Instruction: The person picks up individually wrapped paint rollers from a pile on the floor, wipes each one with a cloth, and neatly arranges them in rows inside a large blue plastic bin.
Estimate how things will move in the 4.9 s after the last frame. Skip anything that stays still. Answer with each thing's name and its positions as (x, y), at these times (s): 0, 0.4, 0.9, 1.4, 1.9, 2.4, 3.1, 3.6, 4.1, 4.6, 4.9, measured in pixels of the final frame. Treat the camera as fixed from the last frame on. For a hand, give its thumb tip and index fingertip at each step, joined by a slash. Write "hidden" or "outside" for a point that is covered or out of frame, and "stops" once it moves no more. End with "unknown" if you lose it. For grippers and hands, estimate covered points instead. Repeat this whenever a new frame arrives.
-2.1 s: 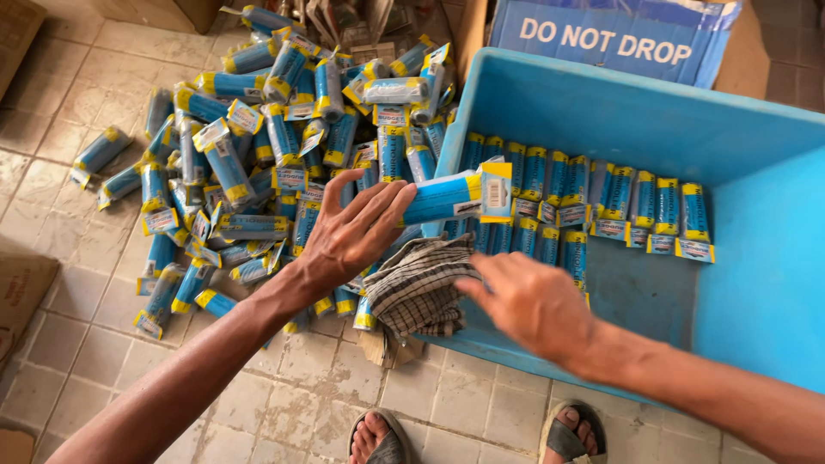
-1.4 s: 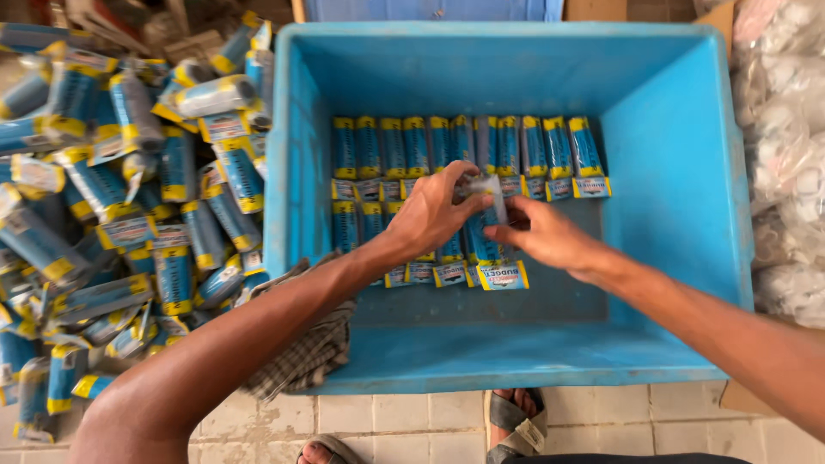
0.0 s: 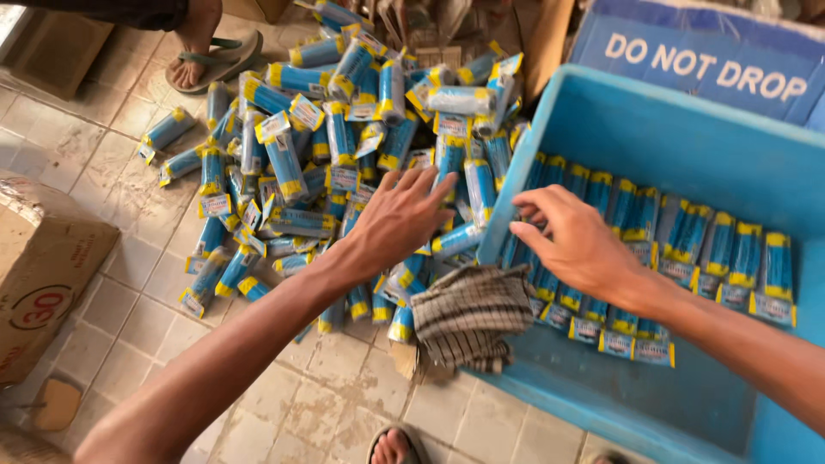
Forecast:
checkered cloth: (472, 316) (472, 316) (472, 316) (472, 316) (472, 316) (486, 303) (563, 247) (574, 230) (495, 232) (577, 246) (574, 276)
wrapped blue and yellow paint roller: (460, 101) (460, 101) (463, 96) (487, 151) (458, 232) (472, 238) (489, 247) (496, 250) (485, 239) (496, 233) (494, 233)
left hand: (452, 213)/(457, 174) (462, 137)/(464, 92) (476, 127)/(475, 86) (474, 172)/(463, 101) (399, 228)/(437, 214) (419, 239)/(446, 222) (435, 235)/(468, 235) (444, 246)/(477, 233) (435, 238)/(481, 241) (432, 224)/(468, 223) (429, 225)/(470, 214)
right hand: (516, 225)/(515, 199) (493, 144)/(496, 95) (469, 117)/(481, 80) (500, 194)/(504, 144) (481, 335)/(480, 301) (509, 351)/(485, 325) (576, 283)/(553, 263) (591, 257)/(572, 220) (510, 276)/(477, 262) (597, 273)/(580, 256) (573, 282)/(574, 233)

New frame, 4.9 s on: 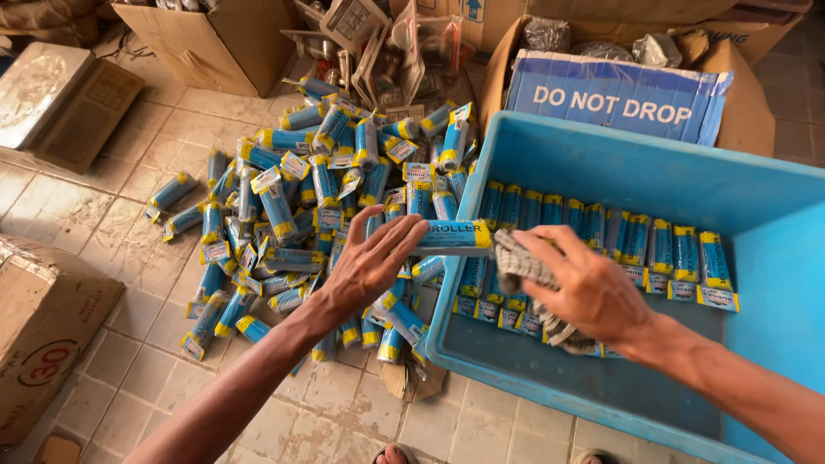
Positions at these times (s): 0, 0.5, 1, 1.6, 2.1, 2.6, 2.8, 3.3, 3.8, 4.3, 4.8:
checkered cloth: (531, 277) (539, 301) (558, 283) (515, 231) (532, 238) (503, 243) (548, 244) (507, 242) (443, 285) stops
wrapped blue and yellow paint roller: (449, 237) (475, 264) (463, 262) (461, 246) (458, 246) (452, 245) (456, 246) (454, 248) (371, 229) (508, 257) (686, 287)
left hand: (400, 240)/(431, 226) (431, 269)/(464, 260) (419, 256)/(450, 250) (433, 255)/(456, 245) (426, 255)/(450, 245) (435, 264)/(452, 255) (416, 256)/(441, 245) (439, 259)/(461, 248) (352, 252)/(357, 226) (458, 274)/(482, 248) (639, 283)/(651, 252)
right hand: (528, 281)/(522, 239) (510, 277)/(501, 247) (528, 257)/(538, 242) (518, 270)/(487, 247) (529, 260)/(500, 243) (476, 287)/(453, 271) (522, 263)/(494, 245) (492, 275)/(460, 262) (425, 345)/(410, 278) (505, 275)/(498, 225) (639, 306)/(642, 293)

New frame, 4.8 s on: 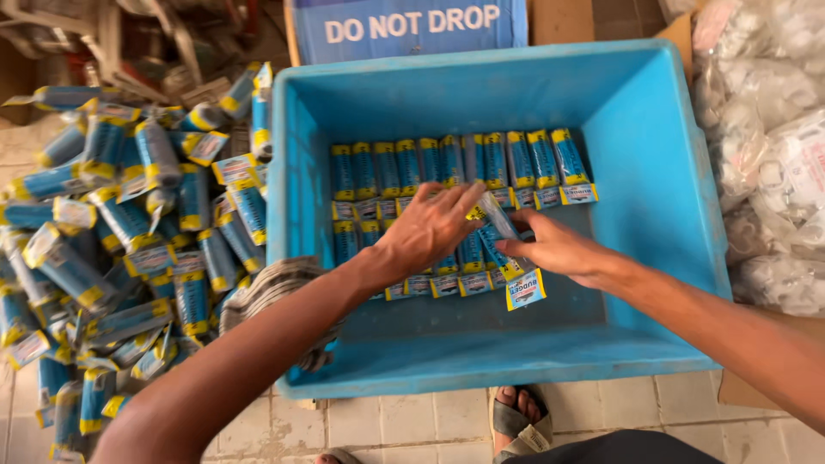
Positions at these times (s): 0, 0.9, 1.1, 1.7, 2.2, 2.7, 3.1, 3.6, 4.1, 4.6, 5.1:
checkered cloth: (277, 303) (277, 303) (277, 303) (277, 303) (277, 303) (277, 303) (277, 303) (283, 298) (235, 257) (278, 253) (343, 240)
wrapped blue and yellow paint roller: (503, 232) (518, 223) (487, 246) stops
wrapped blue and yellow paint roller: (156, 155) (156, 155) (156, 155) (156, 155) (156, 155) (161, 155) (215, 244) (202, 279) (226, 263) (256, 261) (257, 258)
left hand: (484, 223)/(486, 185) (492, 277)/(503, 250) (489, 281)/(492, 273) (168, 311)/(154, 292) (194, 193)/(151, 173) (199, 191)/(145, 165) (207, 292)/(157, 267) (181, 307)/(150, 279) (239, 288)/(241, 269) (239, 268)/(256, 258) (221, 271)/(244, 248)
right hand: (494, 242)/(501, 221) (512, 244)/(516, 234) (516, 233)/(525, 231) (279, 275)/(270, 265) (177, 195)/(205, 167) (167, 178)/(194, 186) (237, 235)/(243, 228) (324, 299)/(281, 307) (260, 299)/(193, 296) (311, 292)/(260, 285) (360, 258)/(322, 254)

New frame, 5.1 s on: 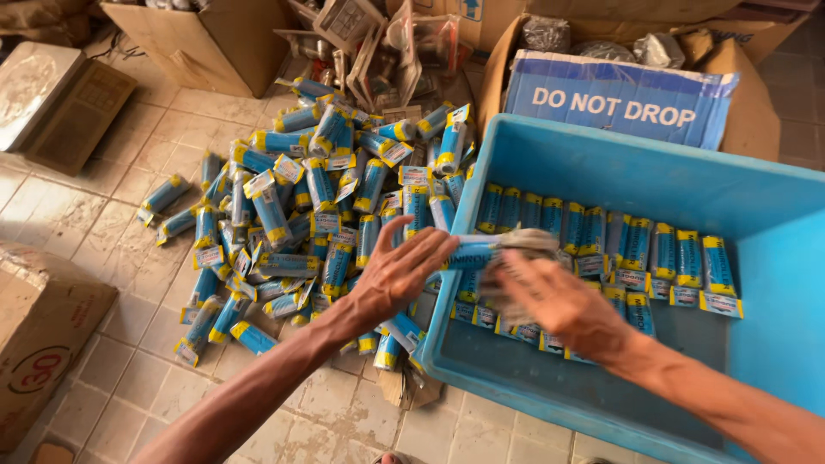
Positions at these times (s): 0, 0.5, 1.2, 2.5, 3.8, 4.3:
checkered cloth: (518, 268) (529, 256) (559, 257) (506, 268) (499, 260) (530, 241)
wrapped blue and yellow paint roller: (467, 254) (469, 257) (452, 239) (458, 252) (460, 254) (452, 254)
left hand: (433, 253)/(461, 243) (432, 256)/(454, 247) (415, 247)/(434, 229) (438, 263)/(448, 258) (429, 260)/(455, 251) (423, 263)/(438, 242)
right hand: (526, 289)/(499, 273) (549, 270)/(524, 249) (564, 279)/(555, 255) (513, 295)/(448, 277) (490, 300)/(466, 285) (536, 274)/(512, 253)

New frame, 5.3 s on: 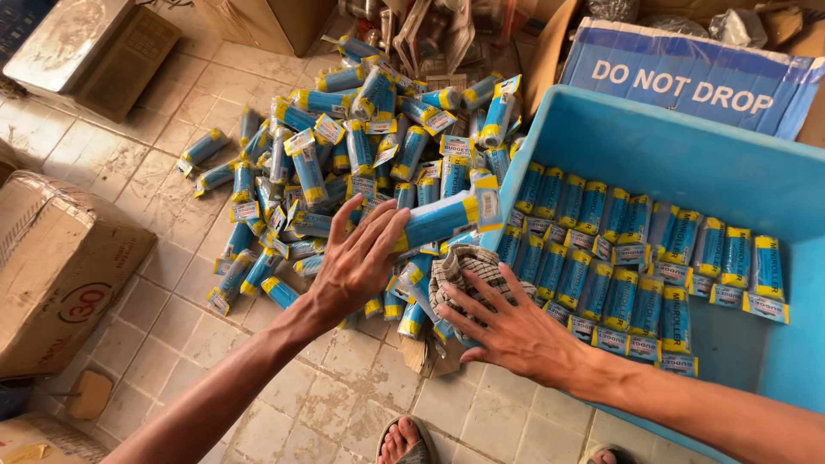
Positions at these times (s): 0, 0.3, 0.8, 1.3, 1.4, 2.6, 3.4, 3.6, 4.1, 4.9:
wrapped blue and yellow paint roller: (438, 220) (499, 231) (734, 295) (691, 339) (685, 336) (703, 318) stops
wrapped blue and yellow paint roller: (405, 197) (405, 197) (405, 197) (405, 197) (405, 197) (405, 197) (405, 197) (403, 205) (404, 208) (458, 214)
left hand: (394, 234)/(405, 214) (459, 253)/(459, 222) (684, 304)/(700, 235) (678, 364)/(680, 310) (666, 356)/(677, 312) (393, 237)/(392, 222) (418, 240)/(401, 211) (412, 238)/(398, 209) (391, 235)/(378, 198) (423, 237)/(430, 214)
right hand: (462, 360)/(439, 308) (503, 290)/(505, 245) (698, 301)/(709, 270) (677, 346)/(686, 340) (672, 341)/(677, 334) (480, 254)/(474, 253) (403, 226)/(423, 217) (396, 207)/(426, 212) (431, 193)/(436, 208) (491, 320)/(463, 297)

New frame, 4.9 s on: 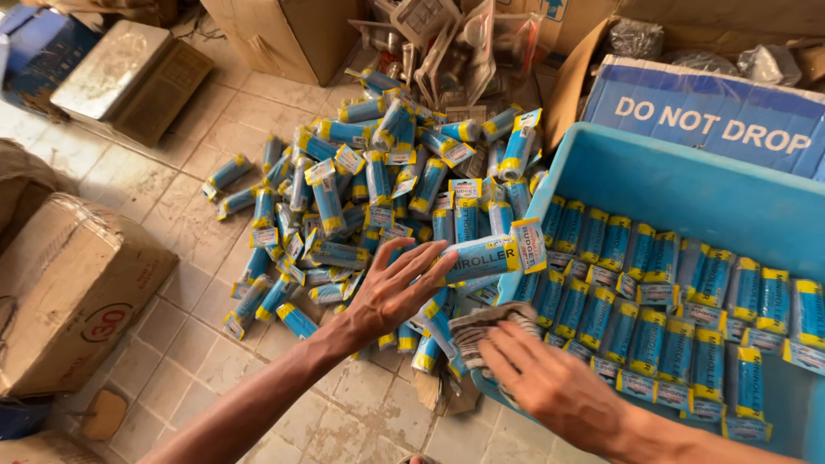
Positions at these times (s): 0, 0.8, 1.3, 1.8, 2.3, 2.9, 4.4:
checkered cloth: (492, 333) (576, 349) (568, 268) (536, 299) (566, 324) (585, 277) (561, 305)
wrapped blue and yellow paint roller: (480, 259) (510, 286) (493, 273) (498, 295) (507, 304) (498, 288) (511, 292)
left hand: (442, 279)/(450, 258) (461, 286)/(485, 267) (451, 272)/(474, 264) (470, 305)/(494, 294) (470, 298)/(492, 293) (469, 283)/(493, 280) (482, 302)/(506, 281)
right hand: (512, 369)/(482, 342) (560, 335)/(551, 276) (573, 294)/(537, 272) (542, 331)/(520, 307) (567, 329)/(542, 305) (570, 303)/(537, 284) (539, 315)/(536, 264)

